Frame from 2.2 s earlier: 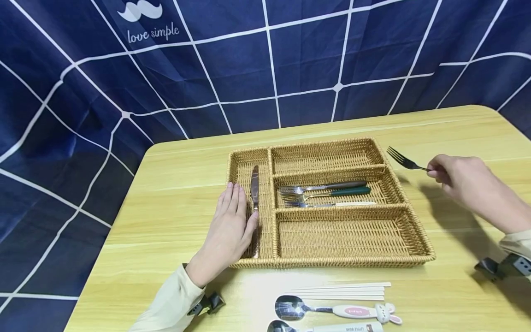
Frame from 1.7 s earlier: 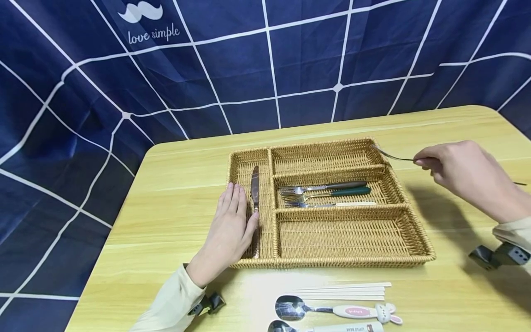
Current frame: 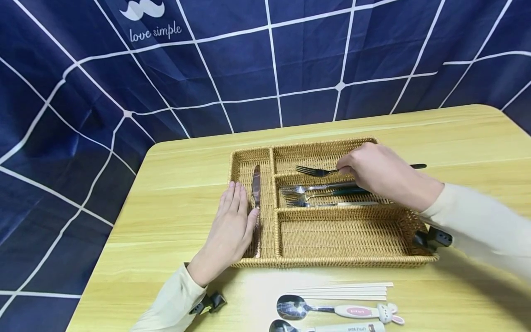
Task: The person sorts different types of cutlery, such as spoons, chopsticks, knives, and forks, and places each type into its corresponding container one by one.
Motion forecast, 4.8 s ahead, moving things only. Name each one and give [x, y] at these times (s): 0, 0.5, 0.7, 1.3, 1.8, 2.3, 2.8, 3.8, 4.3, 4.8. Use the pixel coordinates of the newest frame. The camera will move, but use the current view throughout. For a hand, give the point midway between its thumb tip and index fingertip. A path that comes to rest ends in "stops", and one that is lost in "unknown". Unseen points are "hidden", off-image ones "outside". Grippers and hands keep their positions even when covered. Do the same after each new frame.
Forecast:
black fork: [354, 170] [340, 179] [338, 182] [332, 190] [332, 191] [331, 195] stops
right hand: [349, 172] [334, 183] [334, 186] [331, 193] [331, 194] [341, 192] [351, 175] [343, 321] outside outside

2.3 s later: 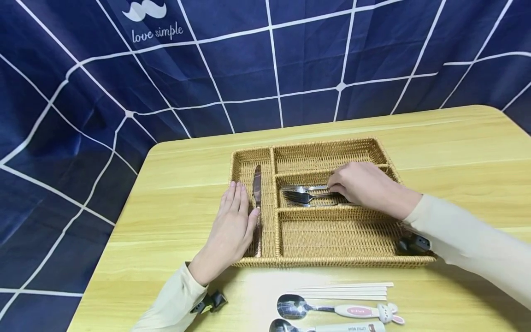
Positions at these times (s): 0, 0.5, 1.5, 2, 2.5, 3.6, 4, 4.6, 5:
small white-handled spoon: [326, 328] [326, 328] [326, 328] [326, 328] outside [329, 321] [333, 288] [335, 222] [335, 198]
right hand: [342, 192] [352, 175] [344, 321] outside outside [358, 328] [358, 290] [358, 225] [359, 196]

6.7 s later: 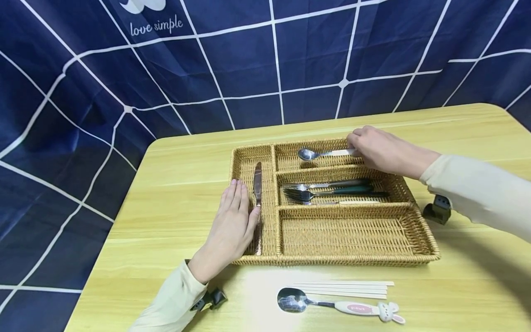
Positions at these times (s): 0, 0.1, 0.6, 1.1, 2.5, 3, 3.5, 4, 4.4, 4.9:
small white-handled spoon: [338, 153] [336, 152] [321, 138] [316, 148] [323, 160] stops
pink and white bunny spoon: [340, 305] [340, 305] [340, 305] [340, 305] [340, 305] [340, 305] [340, 305] [338, 307] [340, 309] [347, 291]
right hand: [367, 153] [365, 151] [347, 137] [340, 148] [351, 143] [349, 169] [340, 278] [356, 323] [360, 331] [366, 305]

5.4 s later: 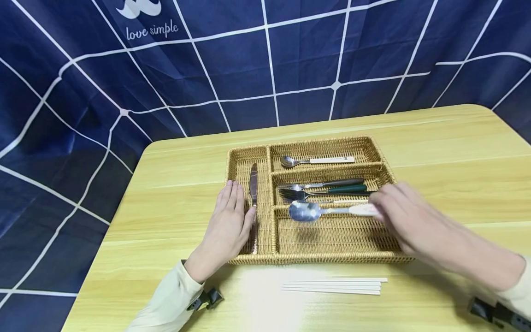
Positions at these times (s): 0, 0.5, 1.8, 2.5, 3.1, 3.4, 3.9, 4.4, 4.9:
pink and white bunny spoon: [353, 210] [357, 162] [330, 164] stops
right hand: [382, 209] [383, 160] [351, 156] [363, 153] [370, 278] [363, 326] [364, 325] [360, 322] [353, 323]

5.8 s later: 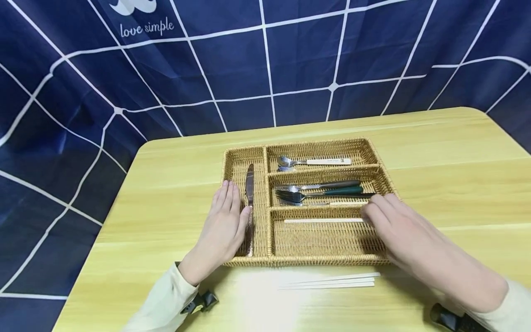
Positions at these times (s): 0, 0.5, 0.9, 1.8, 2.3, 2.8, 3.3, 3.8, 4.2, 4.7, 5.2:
white chopstick: [327, 286] [327, 286] [327, 286] [327, 286] [326, 287] [326, 291] [327, 297] [328, 288] [330, 255] [331, 228] [329, 221]
white chopstick: [327, 282] [327, 282] [327, 282] [327, 282] [327, 282] [326, 288] [327, 300] stops
right hand: [382, 222] [377, 225] [378, 227] [356, 311] [361, 295] [364, 290] [362, 295] [369, 284] [380, 261] [379, 234] [368, 225]

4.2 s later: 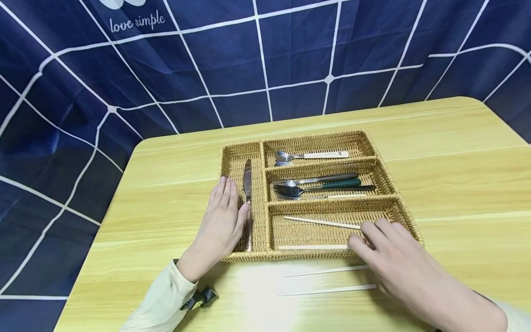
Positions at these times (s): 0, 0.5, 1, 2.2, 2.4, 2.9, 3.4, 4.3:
white chopstick: [329, 247] [329, 221] [327, 214] stops
right hand: [378, 252] [377, 225] [367, 217] [366, 219] [358, 222] [361, 261] [348, 303] [349, 295]

